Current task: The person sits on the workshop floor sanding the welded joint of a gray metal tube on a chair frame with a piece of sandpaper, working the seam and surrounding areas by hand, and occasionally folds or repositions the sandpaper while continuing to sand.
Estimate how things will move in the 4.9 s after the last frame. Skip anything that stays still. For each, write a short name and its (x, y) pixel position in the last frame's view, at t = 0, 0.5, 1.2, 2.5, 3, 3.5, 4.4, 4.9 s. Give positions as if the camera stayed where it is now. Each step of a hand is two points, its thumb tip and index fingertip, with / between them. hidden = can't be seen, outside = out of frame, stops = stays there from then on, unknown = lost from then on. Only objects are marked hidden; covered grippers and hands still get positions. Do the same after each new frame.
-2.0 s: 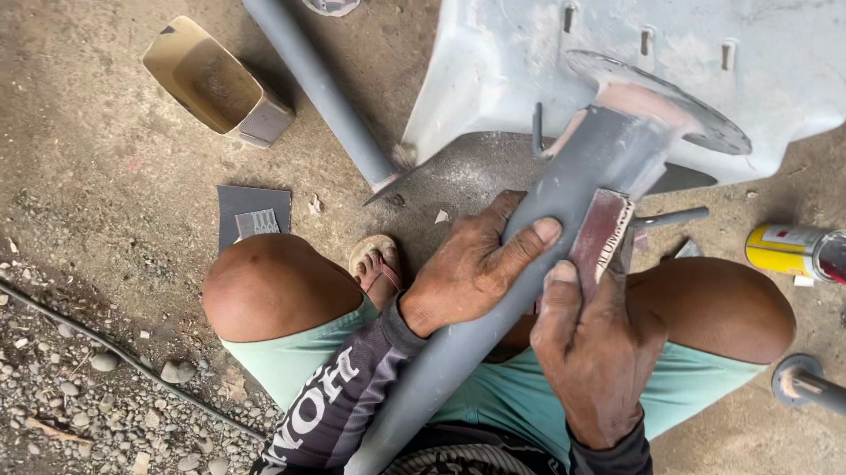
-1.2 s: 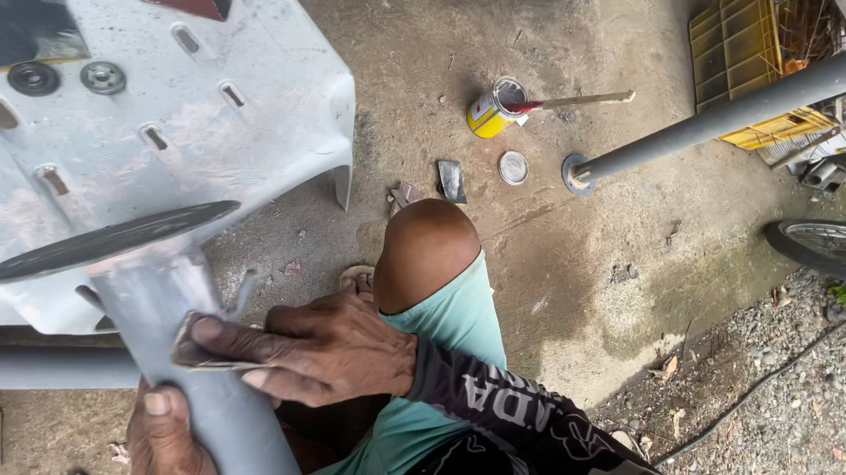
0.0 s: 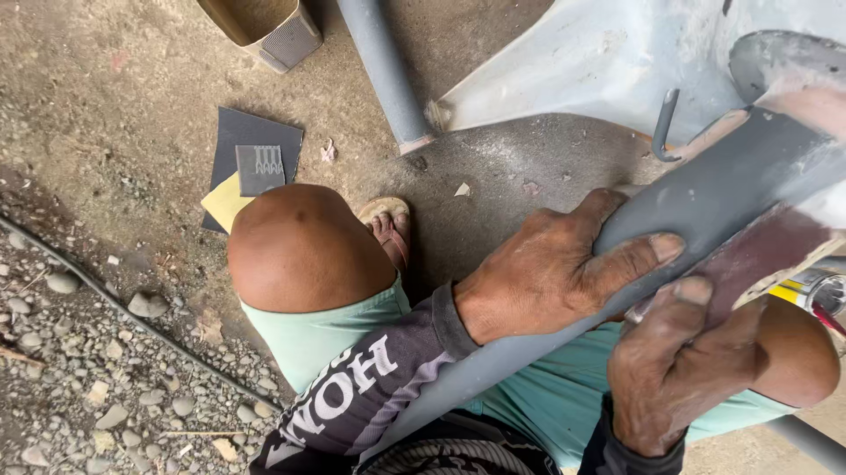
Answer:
gray metal tube with round flange and hooks: (648, 244) (589, 260) (538, 245) (530, 220) (566, 252) (557, 272) (518, 272) (507, 272)
folded maroon sandpaper: (760, 261) (709, 251) (624, 318) (678, 189) (762, 255) (553, 342) (684, 221) (771, 226)
left hand: (663, 249)/(619, 215) (631, 244)/(601, 207) (550, 211)/(524, 175) (561, 253)/(543, 162) (597, 299)/(605, 221) (625, 339)/(600, 240) (638, 217)/(697, 189) (675, 235)/(815, 203)
right hand: (688, 290)/(711, 260) (665, 270)/(683, 243) (610, 353)/(595, 339) (628, 259)/(692, 198) (760, 291)/(775, 237) (608, 383)/(579, 333) (490, 302)/(545, 206) (473, 294)/(537, 199)

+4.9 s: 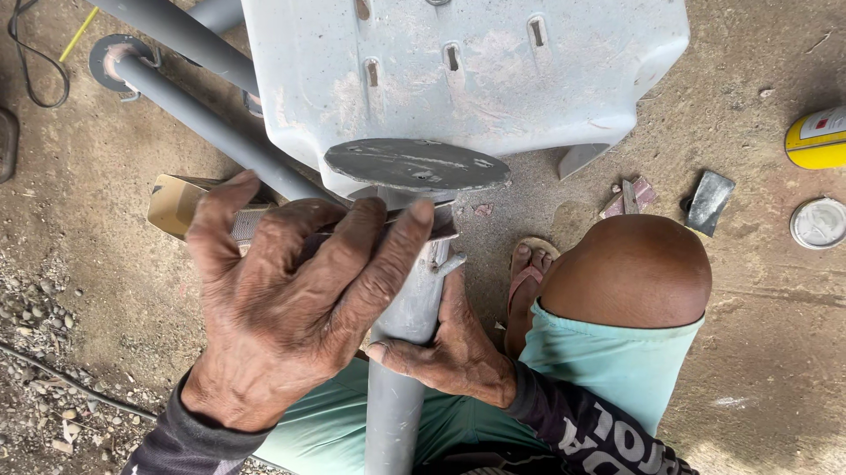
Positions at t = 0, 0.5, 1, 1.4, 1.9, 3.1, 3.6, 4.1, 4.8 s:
gray metal tube with round flange and hooks: (408, 317) (420, 326) (403, 322) (405, 322) (419, 328) (420, 334) (445, 300) (439, 291) (426, 308)
folded maroon sandpaper: (440, 222) (468, 200) (428, 198) (435, 202) (474, 196) (438, 202) (407, 258) (412, 241) (421, 232)
left hand: (389, 262)/(425, 202) (423, 256)/(426, 226) (452, 183)/(431, 139) (411, 230)/(401, 203) (445, 211)/(432, 196) (449, 185)/(419, 186) (407, 288)/(375, 252) (408, 259)/(386, 239) (407, 251)/(401, 218)
right hand: (380, 349)/(412, 246) (382, 355)/(415, 245) (381, 362)/(410, 253) (380, 361)/(415, 244) (383, 360)/(417, 244) (381, 367)/(412, 253) (393, 342)/(413, 259) (382, 340)/(401, 261) (380, 366)/(420, 247)

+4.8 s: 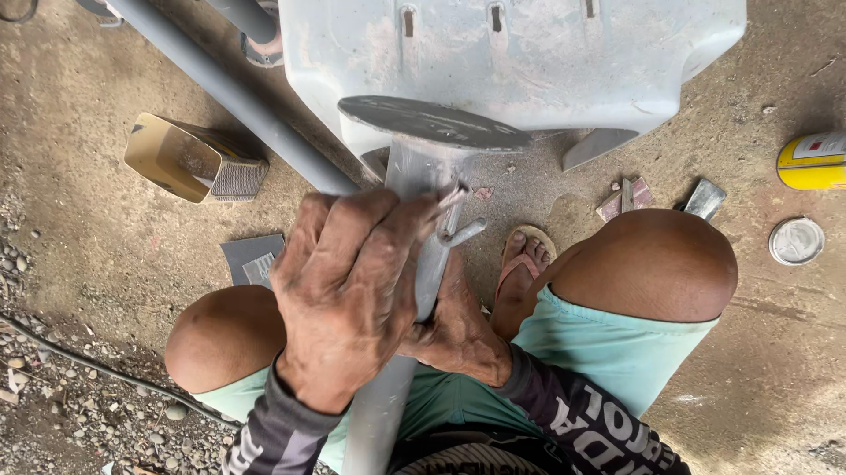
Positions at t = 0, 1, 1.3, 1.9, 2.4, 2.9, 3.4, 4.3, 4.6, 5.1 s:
gray metal tube with round flange and hooks: (426, 284) (410, 188) (446, 193) (449, 183) (435, 238) (432, 281) (462, 206) (406, 262) (460, 185) (468, 236)
folded maroon sandpaper: (447, 201) (435, 206) (422, 184) (416, 154) (406, 178) (396, 227) (450, 263) (544, 327) (644, 244) (622, 212)
left hand: (427, 219)/(430, 182) (432, 234)/(409, 212) (426, 200)/(402, 174) (416, 204)/(395, 193) (405, 211)/(384, 196) (382, 239)/(323, 191) (447, 344)/(468, 197) (497, 353)/(479, 297) (482, 186)/(410, 128) (500, 270)/(405, 154)
right hand: (373, 338)/(425, 221) (397, 266)/(430, 229) (380, 268)/(417, 209) (382, 299)/(401, 230) (389, 274)/(397, 227) (396, 316)/(429, 238) (427, 326)/(444, 266) (545, 354)/(557, 287) (617, 263)/(619, 216) (621, 254)/(660, 165)

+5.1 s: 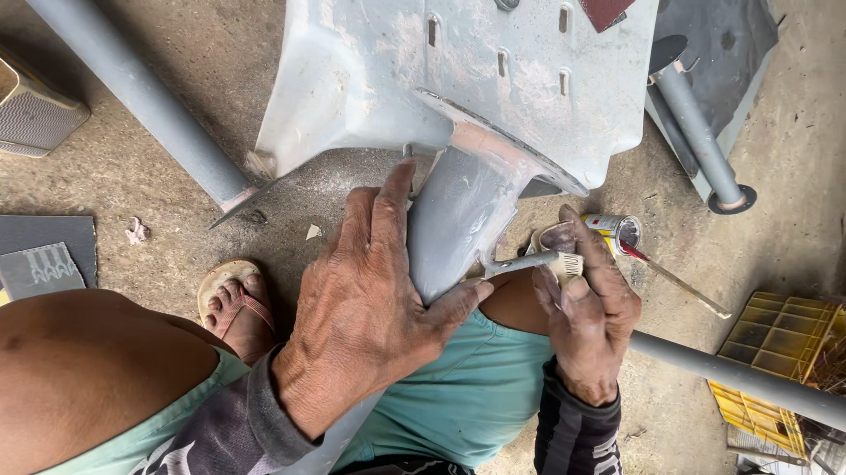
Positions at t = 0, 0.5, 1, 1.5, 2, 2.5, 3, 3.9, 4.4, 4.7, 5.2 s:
gray metal tube with round flange and hooks: (439, 257) (442, 258) (448, 260) (456, 261) (453, 265) (438, 265) (432, 267) (407, 273) (415, 273) (405, 244) (379, 292)
folded maroon sandpaper: (558, 251) (564, 248) (525, 255) (543, 230) (527, 255) (529, 234) (510, 249) (500, 220) (524, 245) (552, 287) (424, 287)
left hand: (476, 294)/(398, 162) (471, 291)/(403, 167) (477, 292)/(405, 167) (475, 290)/(406, 177) (474, 286)/(405, 178) (467, 290)/(396, 174) (458, 292)/(392, 174) (456, 295)/(380, 178) (454, 291)/(423, 183) (446, 291)/(484, 216) (420, 340)/(367, 205)
right hand: (571, 286)/(576, 218) (575, 265)/(579, 239) (546, 265)/(554, 244) (570, 257)/(581, 238) (558, 262)/(566, 247) (554, 262)/(562, 246) (540, 270)/(547, 253) (525, 255)/(541, 237) (538, 272)/(546, 254) (555, 312)/(564, 269) (422, 331)/(456, 301)

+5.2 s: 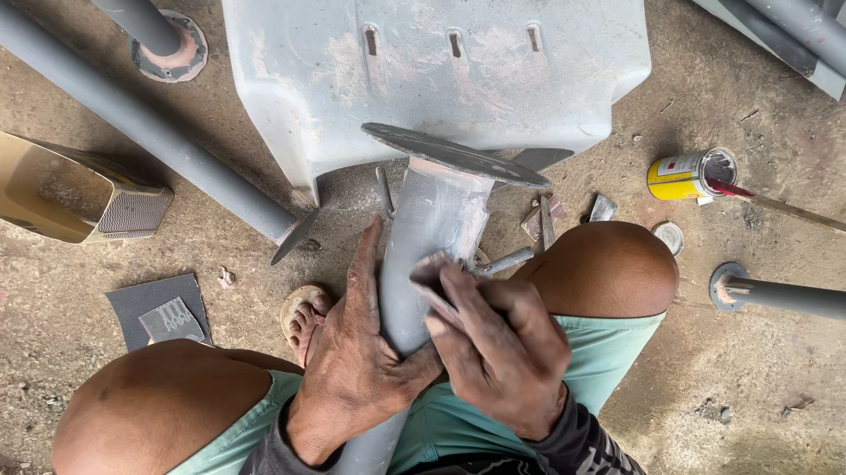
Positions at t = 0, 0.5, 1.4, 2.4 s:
gray metal tube with round flange and hooks: (403, 297) (415, 302) (378, 309) (385, 304)
folded maroon sandpaper: (436, 286) (459, 292) (411, 283) (427, 291)
left hand: (446, 339)/(365, 220) (444, 346)/(377, 224) (425, 348)/(342, 218) (431, 344)/(345, 228)
right hand: (447, 329)/(465, 296) (441, 312)/(455, 267) (418, 333)/(431, 285) (423, 316)/(434, 271)

